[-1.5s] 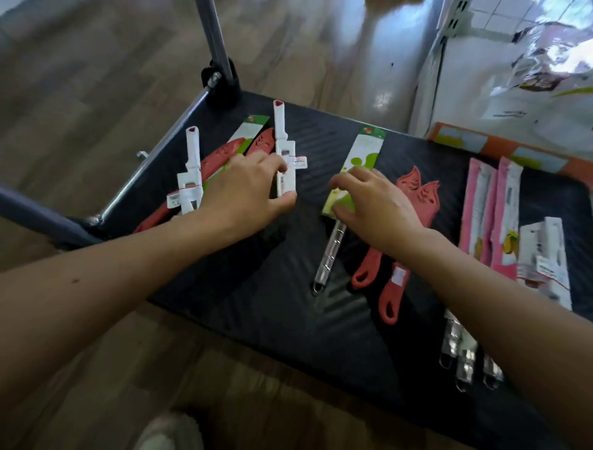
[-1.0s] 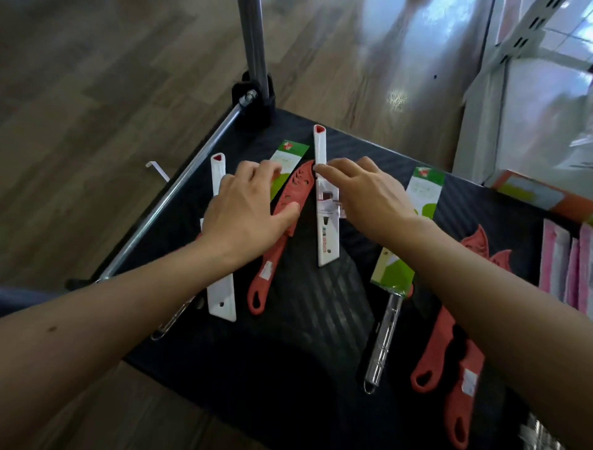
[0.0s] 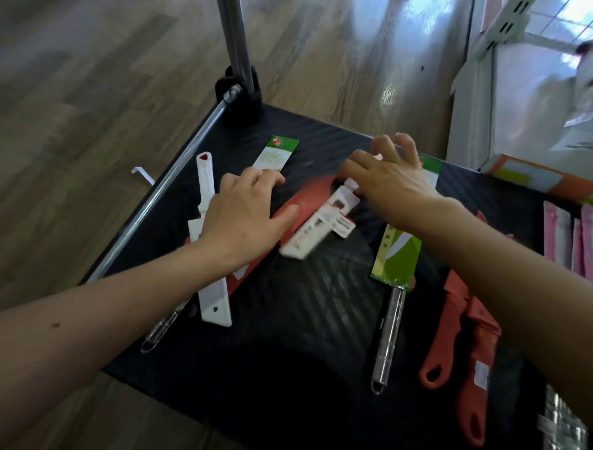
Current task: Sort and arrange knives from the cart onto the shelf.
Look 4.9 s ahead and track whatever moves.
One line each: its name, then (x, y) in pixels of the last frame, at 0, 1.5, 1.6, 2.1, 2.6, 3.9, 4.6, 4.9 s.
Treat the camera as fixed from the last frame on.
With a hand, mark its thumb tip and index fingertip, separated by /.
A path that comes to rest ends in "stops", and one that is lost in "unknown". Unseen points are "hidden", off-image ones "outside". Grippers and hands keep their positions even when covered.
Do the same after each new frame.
white sheathed knife with red-tipped handle: (335, 206) (506, 267) (532, 278) outside outside outside outside outside
red sheathed knife: (289, 223) (436, 289) (474, 322) (579, 390) outside outside (547, 365) (547, 365)
left hand: (298, 200)/(282, 173) (409, 241)/(413, 232) (429, 262)/(444, 262) (517, 308)/(512, 289) (536, 312)/(528, 297) (543, 334)/(539, 311) (369, 274)/(360, 246) (293, 262)/(285, 237)
right hand: (366, 189)/(334, 161) (479, 270)/(476, 267) (499, 271)/(490, 273) outside/(588, 329) outside outside (436, 276)/(443, 253) (344, 264)/(351, 242)

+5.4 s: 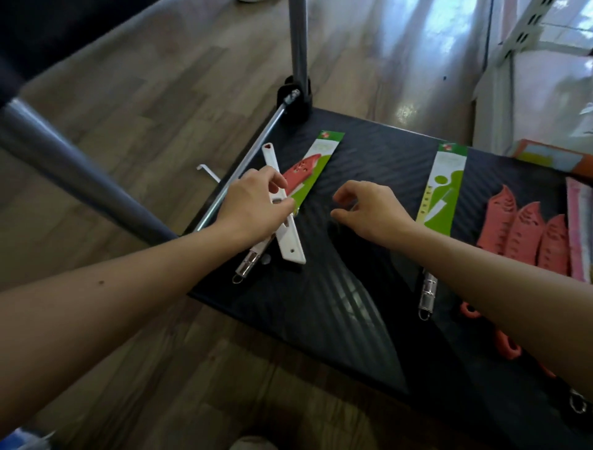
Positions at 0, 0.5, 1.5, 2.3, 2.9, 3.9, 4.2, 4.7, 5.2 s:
off-white sheathed knife: (283, 206) (281, 206) (306, 199) (286, 186) (258, 177) (392, 203) (396, 211) (406, 216) (529, 250)
steel knife in green packaging: (300, 195) (300, 195) (300, 195) (300, 195) (286, 207) (426, 206) (434, 222) (424, 214) (424, 214)
left hand: (291, 196)/(285, 183) (262, 186)/(291, 154) (287, 196)/(291, 182) (294, 187)/(287, 194) (264, 182)/(254, 181) (389, 206)/(385, 207) (393, 212)/(390, 212) (405, 217)/(403, 217) (512, 250)/(520, 252)
right hand: (330, 209)/(332, 198) (328, 199)/(328, 187) (361, 158)/(359, 160) (298, 200)/(311, 209) (249, 228)/(279, 242) (417, 224)/(432, 253) (424, 235)/(440, 263) (430, 229)/(459, 264) outside

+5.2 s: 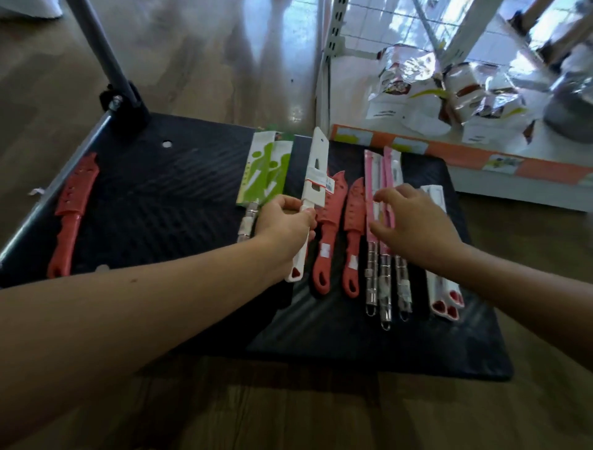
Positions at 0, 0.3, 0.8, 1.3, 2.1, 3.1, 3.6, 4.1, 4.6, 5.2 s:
off-white sheathed knife: (309, 204) (348, 211) (349, 205) (435, 217) (464, 230) (444, 243) (414, 230) stops
red sheathed knife: (71, 214) (71, 214) (71, 214) (71, 214) (71, 214) (71, 214) (71, 214) (71, 214) (71, 214) (59, 210)
white sheathed knife with red-tipped handle: (452, 288) (452, 288) (452, 288) (452, 288) hidden (471, 255) (452, 239) stops
left hand: (309, 208)/(307, 207) (337, 214)/(336, 214) (342, 209)/(339, 208) (420, 214)/(419, 214) (436, 252)/(449, 237) (429, 249)/(433, 227) (290, 246)/(286, 222) (182, 236)/(191, 188) (47, 238)/(54, 193) (12, 267)/(17, 210)
right hand: (367, 215)/(372, 190) (388, 219)/(390, 194) (381, 223)/(385, 196) (455, 236)/(462, 208) (469, 260)/(468, 235) (453, 243)/(453, 218) (352, 254)/(347, 227) (210, 225)/(213, 200) (108, 223)/(118, 202) (35, 253)/(89, 228)

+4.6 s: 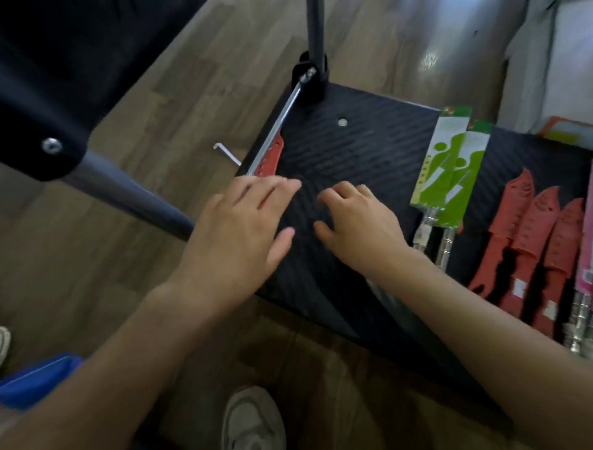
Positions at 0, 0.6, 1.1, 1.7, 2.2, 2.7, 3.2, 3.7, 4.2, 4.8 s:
red sheathed knife: (270, 162) (264, 186) (270, 188) (303, 191) (453, 193) (530, 253) (518, 255) (508, 246) stops
left hand: (289, 234)/(288, 187) (246, 240)/(254, 194) (251, 235)/(253, 192) (278, 222)/(277, 185) (401, 243)/(405, 202) (478, 260)/(464, 220) (488, 278)/(492, 239) (554, 267)/(554, 230) (514, 286)/(512, 259) (535, 328)/(572, 273)
right hand: (312, 215)/(316, 192) (248, 223)/(279, 204) (282, 224)/(297, 199) (314, 214)/(328, 209) (467, 229)/(482, 227) (541, 288)/(558, 298) (515, 277)/(529, 317) outside (585, 270)/(584, 278) (576, 307)/(591, 280)

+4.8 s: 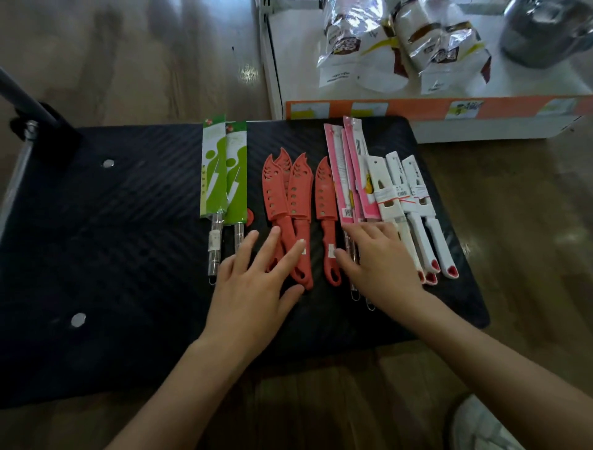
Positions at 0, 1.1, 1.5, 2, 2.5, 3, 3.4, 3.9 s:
red sheathed knife: (327, 220) (310, 215) (318, 211) stops
red sheathed knife: (282, 219) (265, 219) (282, 221) stops
white sheathed knife with red-tipped handle: (428, 216) (428, 216) (428, 216) (428, 216) (428, 216) (428, 216) (428, 216) (459, 220)
left hand: (305, 276)/(305, 221) (285, 294)/(288, 244) (297, 264)/(291, 213) (379, 235)/(368, 191) (402, 243)/(381, 205) (440, 240)/(409, 229) (441, 240)/(402, 221) (424, 235)/(400, 236)
right hand: (334, 241)/(341, 215) (302, 250)/(307, 210) (310, 236)/(319, 200) (403, 196)/(404, 166) (424, 187)/(424, 170) (432, 213)/(433, 203) (438, 226)/(443, 212) (431, 238)/(440, 229)

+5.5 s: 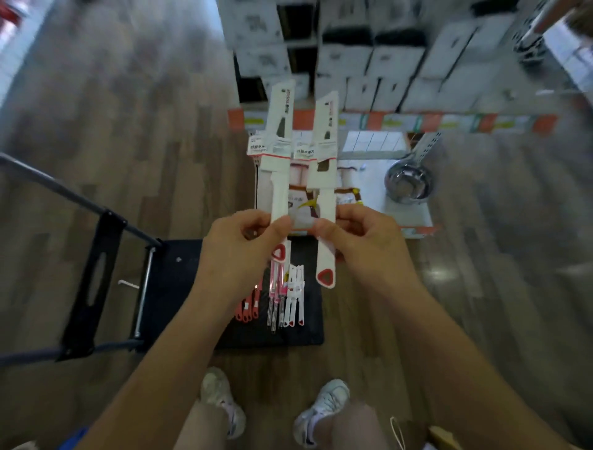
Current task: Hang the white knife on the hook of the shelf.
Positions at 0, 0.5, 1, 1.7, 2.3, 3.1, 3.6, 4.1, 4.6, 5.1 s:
white sheathed knife with red-tipped handle: (279, 172) outside outside outside outside outside outside outside outside outside
white sheathed knife with red-tipped handle: (325, 188) (439, 67) outside outside outside outside outside outside stops
left hand: (290, 213)/(290, 226) (393, 84)/(374, 115) outside outside outside outside outside outside outside outside
right hand: (312, 215)/(316, 208) (416, 129)/(439, 105) outside outside outside outside outside outside outside outside

